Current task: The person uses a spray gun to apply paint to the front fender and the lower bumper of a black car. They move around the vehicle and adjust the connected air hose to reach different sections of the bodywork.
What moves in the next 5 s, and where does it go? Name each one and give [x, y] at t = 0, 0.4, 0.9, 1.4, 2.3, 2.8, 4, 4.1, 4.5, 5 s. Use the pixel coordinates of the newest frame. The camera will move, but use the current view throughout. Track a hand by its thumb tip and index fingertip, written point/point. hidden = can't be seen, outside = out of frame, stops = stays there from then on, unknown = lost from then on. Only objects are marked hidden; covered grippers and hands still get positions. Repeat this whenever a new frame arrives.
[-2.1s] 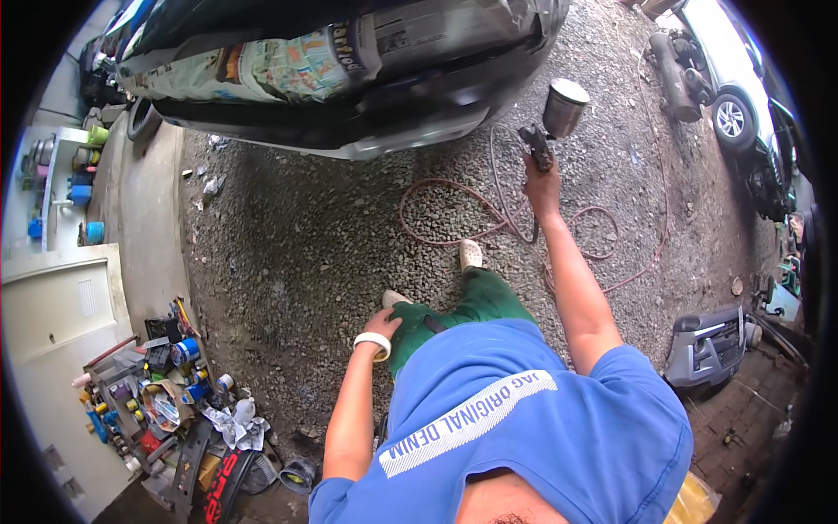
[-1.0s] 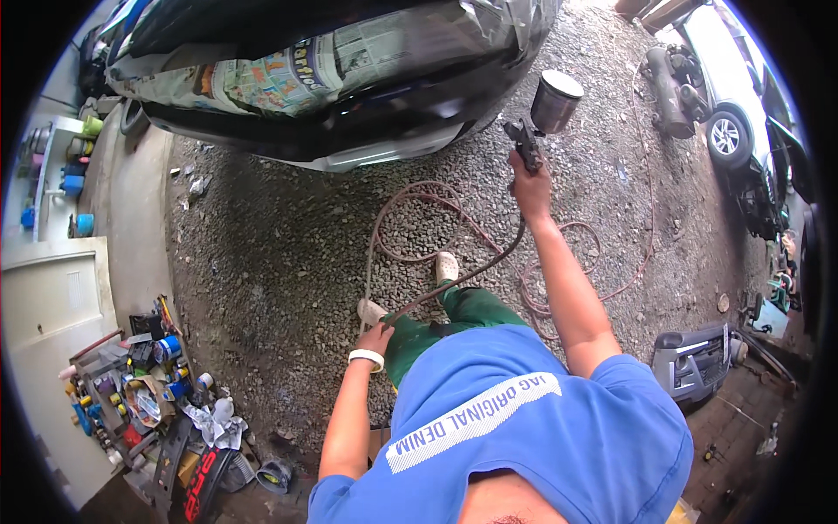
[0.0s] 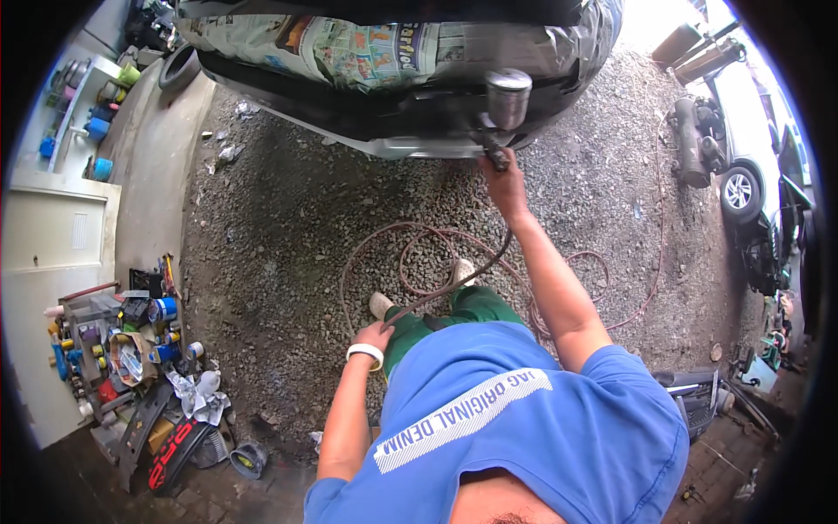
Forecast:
metal spray gun with paint cup: [499, 121] [599, 122] [541, 113] [459, 110] [593, 100] [466, 86] [574, 146] [535, 154] [440, 190] [403, 229]
long reddish air hose: [440, 292] [509, 268] [483, 278] [440, 287] [508, 264] [426, 285] [441, 283] [399, 289] [316, 305] [291, 283]
left hand: [395, 327]/[388, 329] [449, 306]/[443, 305] [418, 320]/[411, 323] [389, 332]/[384, 339] [441, 308]/[434, 308] [380, 330]/[375, 334] [375, 311]/[368, 311] [339, 314]/[334, 312] [259, 302]/[257, 298] [250, 286]/[251, 282]
right hand: [483, 158]/[498, 150] [574, 147]/[584, 145] [519, 148]/[534, 142] [450, 156]/[462, 149] [570, 125]/[579, 129] [447, 128]/[466, 125] [536, 170]/[543, 168] [498, 178]/[503, 178] [399, 216]/[412, 217] [364, 242]/[383, 238]

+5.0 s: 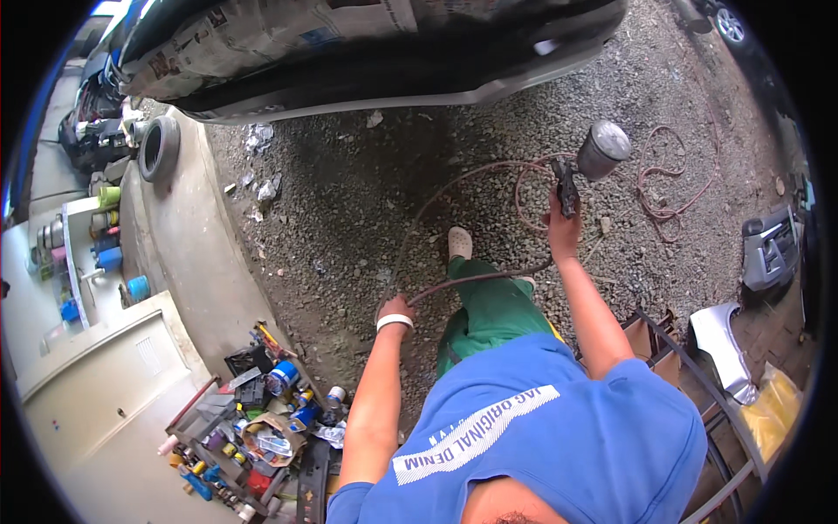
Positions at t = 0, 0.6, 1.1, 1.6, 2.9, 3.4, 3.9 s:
metal spray gun with paint cup: [584, 166] [535, 134] [498, 125] [345, 121] [440, 98] [579, 95] [405, 83]
long reddish air hose: [474, 278] [447, 258] [409, 246] [325, 247] [375, 255] [435, 256] [350, 266]
left hand: [411, 307]/[406, 302] [395, 292]/[390, 290] [364, 277]/[360, 279] [312, 283]/[310, 282] [344, 289]/[341, 287] [380, 298]/[376, 292] [321, 299]/[319, 297]
right hand: [551, 195]/[561, 184] [507, 165]/[512, 164] [462, 149]/[488, 149] [326, 155]/[347, 147] [411, 134]/[436, 136] [532, 130]/[544, 123] [381, 119]/[395, 132]

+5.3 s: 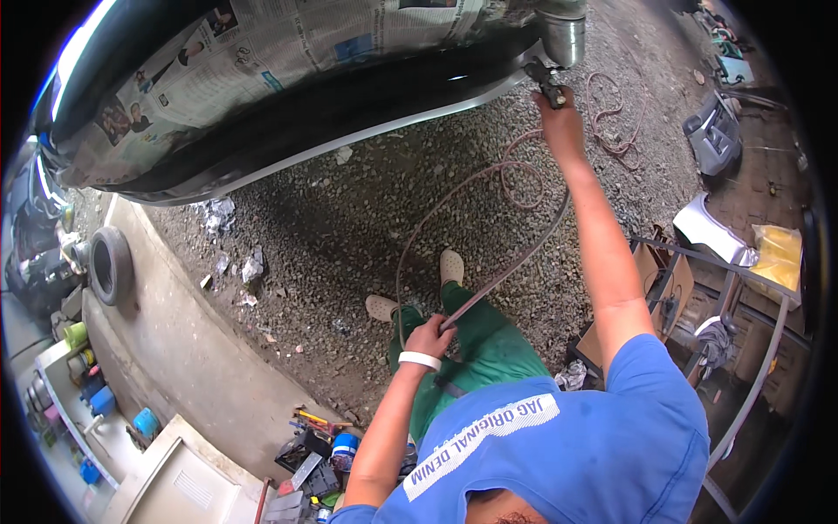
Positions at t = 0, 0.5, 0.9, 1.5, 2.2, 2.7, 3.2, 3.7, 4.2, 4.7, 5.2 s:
metal spray gun with paint cup: [554, 59] [600, 37] [551, 55] [311, 116] [150, 199] [127, 246] [313, 324] [558, 263] [524, 145] [530, 122] [517, 124]
long reddish air hose: [511, 270] [541, 232] [485, 255] [304, 321] [223, 335] [233, 344] [321, 396] [415, 365] [437, 276] [472, 254] [456, 261]
left hand: [454, 329]/[446, 325] [498, 296]/[484, 294] [424, 315]/[415, 313] [291, 367]/[288, 367] [265, 387]/[267, 383] [278, 378]/[280, 373] [301, 381]/[300, 373] [335, 361]/[332, 355] [376, 317]/[371, 312] [430, 307]/[422, 299] [414, 318]/[407, 311]
right hand: [536, 93]/[553, 90] [573, 66]/[586, 56] [522, 80]/[537, 85] [286, 154]/[300, 161] [146, 225]/[157, 230] [133, 277]/[138, 266] [293, 370]/[300, 339] [517, 293]/[515, 286] [499, 171]/[512, 167] [508, 143]/[522, 138] [494, 144]/[512, 141]

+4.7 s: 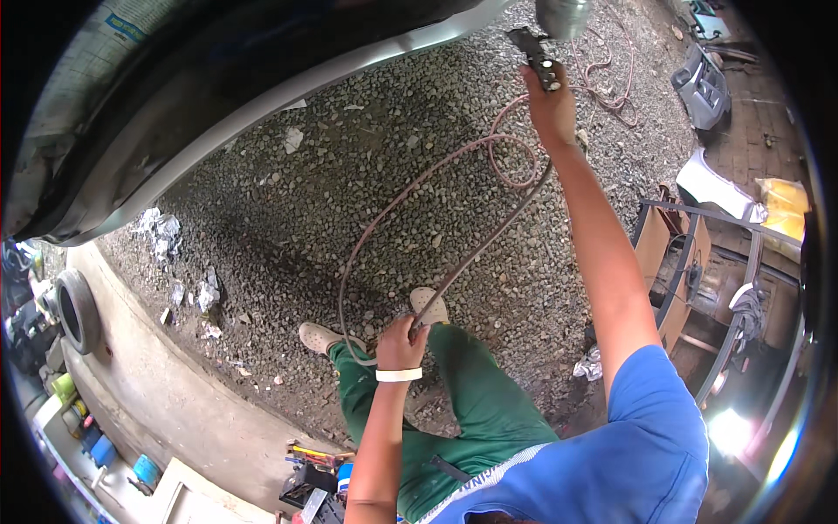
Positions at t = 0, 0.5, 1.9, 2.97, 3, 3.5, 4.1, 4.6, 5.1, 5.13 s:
metal spray gun with paint cup: [546, 39] [524, 48] [204, 211] [118, 279] [118, 276] [81, 285] [81, 309] [87, 288] [48, 285] [47, 285]
long reddish air hose: [482, 246] [457, 259] [232, 356] [176, 385] [174, 385] [146, 379] [113, 388] [111, 358] [81, 360] [79, 360]
left hand: [426, 328]/[412, 318] [405, 345]/[395, 335] [248, 415]/[248, 411] [194, 415]/[196, 410] [191, 415]/[193, 410] [176, 409]/[179, 404] [171, 423]/[165, 407] [157, 429]/[151, 415] [137, 415]/[136, 404] [137, 414]/[135, 404]
right hand: [518, 70]/[536, 67] [494, 76]/[518, 76] [195, 235]/[205, 232] [122, 303]/[133, 289] [122, 301]/[133, 288] [87, 302]/[97, 303] [88, 330]/[95, 317] [91, 299]/[100, 298] [55, 301]/[63, 298] [54, 301]/[61, 298]

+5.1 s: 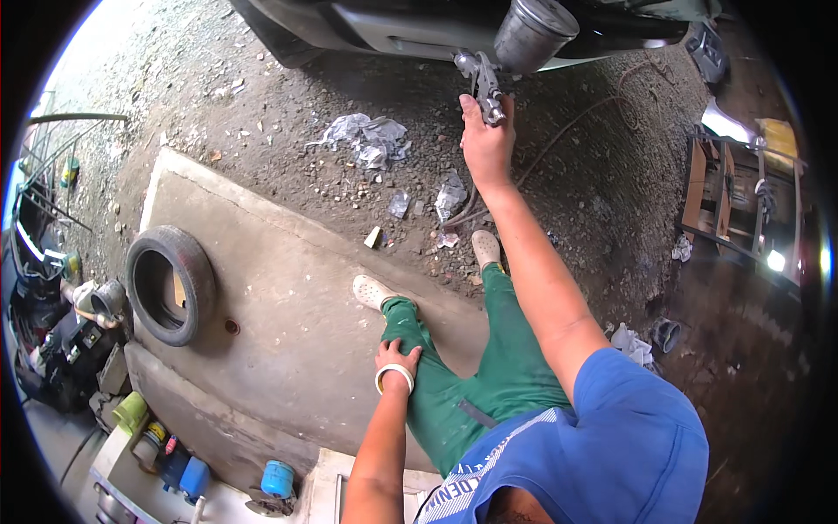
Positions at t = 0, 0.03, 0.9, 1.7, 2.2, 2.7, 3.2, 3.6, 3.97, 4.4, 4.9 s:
metal spray gun with paint cup: [505, 63] [499, 60] [442, 166] [378, 74] [395, 111] [403, 100] [346, 81] [456, 100] [496, 126] [482, 107] [536, 124]
long reddish air hose: [465, 217] [461, 218] [466, 219] [302, 192] [335, 185] [356, 197] [345, 197] [377, 204] [383, 213] [385, 211] [400, 209]
left hand: [418, 350]/[397, 342] [417, 350]/[396, 341] [412, 411]/[416, 400] [319, 257]/[319, 243] [338, 231]/[342, 214] [315, 268]/[325, 247] [314, 270]/[321, 252] [330, 273]/[332, 251] [334, 274]/[338, 253] [337, 271]/[342, 249] [333, 265]/[338, 245]
right hand: [464, 98]/[480, 101] [456, 97]/[472, 100] [386, 222]/[402, 198] [328, 110]/[333, 111] [362, 141]/[377, 126] [372, 121]/[392, 112] [329, 109]/[343, 97] [422, 117]/[438, 119] [463, 135]/[474, 135] [454, 122]/[466, 124] [503, 129]/[514, 137]

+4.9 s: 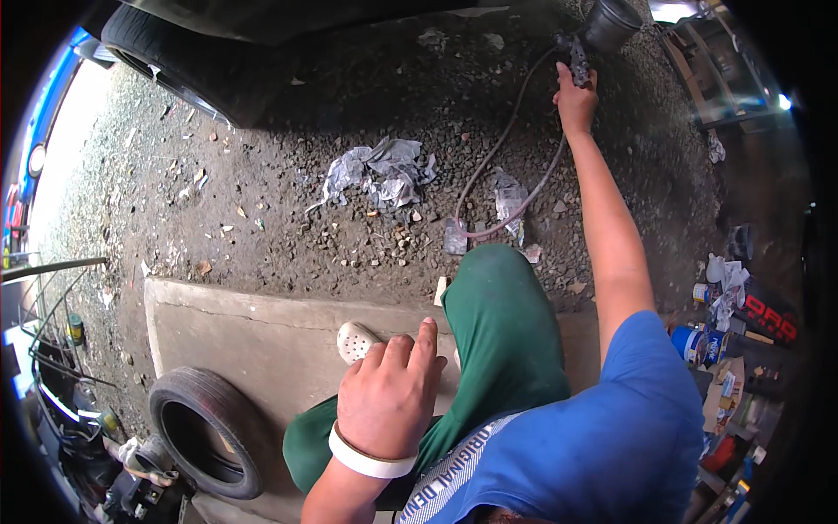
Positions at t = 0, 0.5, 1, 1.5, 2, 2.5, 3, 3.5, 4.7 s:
metal spray gun with paint cup: [591, 42] [542, 45] [554, 37] [386, 33] [448, 11] [581, 34] [375, 3] [269, 12] outside
long reddish air hose: [471, 234] [466, 240] [459, 241] [432, 239] [431, 224] [447, 236] [485, 176] [464, 172] [402, 234]
left hand: [434, 365]/[429, 325] [433, 363]/[432, 322] [429, 355]/[424, 315] [424, 345]/[414, 308] [421, 344]/[414, 308] [435, 335]/[425, 303] [402, 319]/[388, 313] [386, 313]/[377, 303] [384, 309]/[375, 299]
right hand: [557, 64]/[570, 72] [509, 78]/[523, 75] [512, 66]/[519, 69] [368, 80]/[386, 75] [413, 52]/[430, 49] [530, 56]/[539, 58] [334, 74]/[368, 60] [255, 84]/[288, 63] [332, 4]/outside

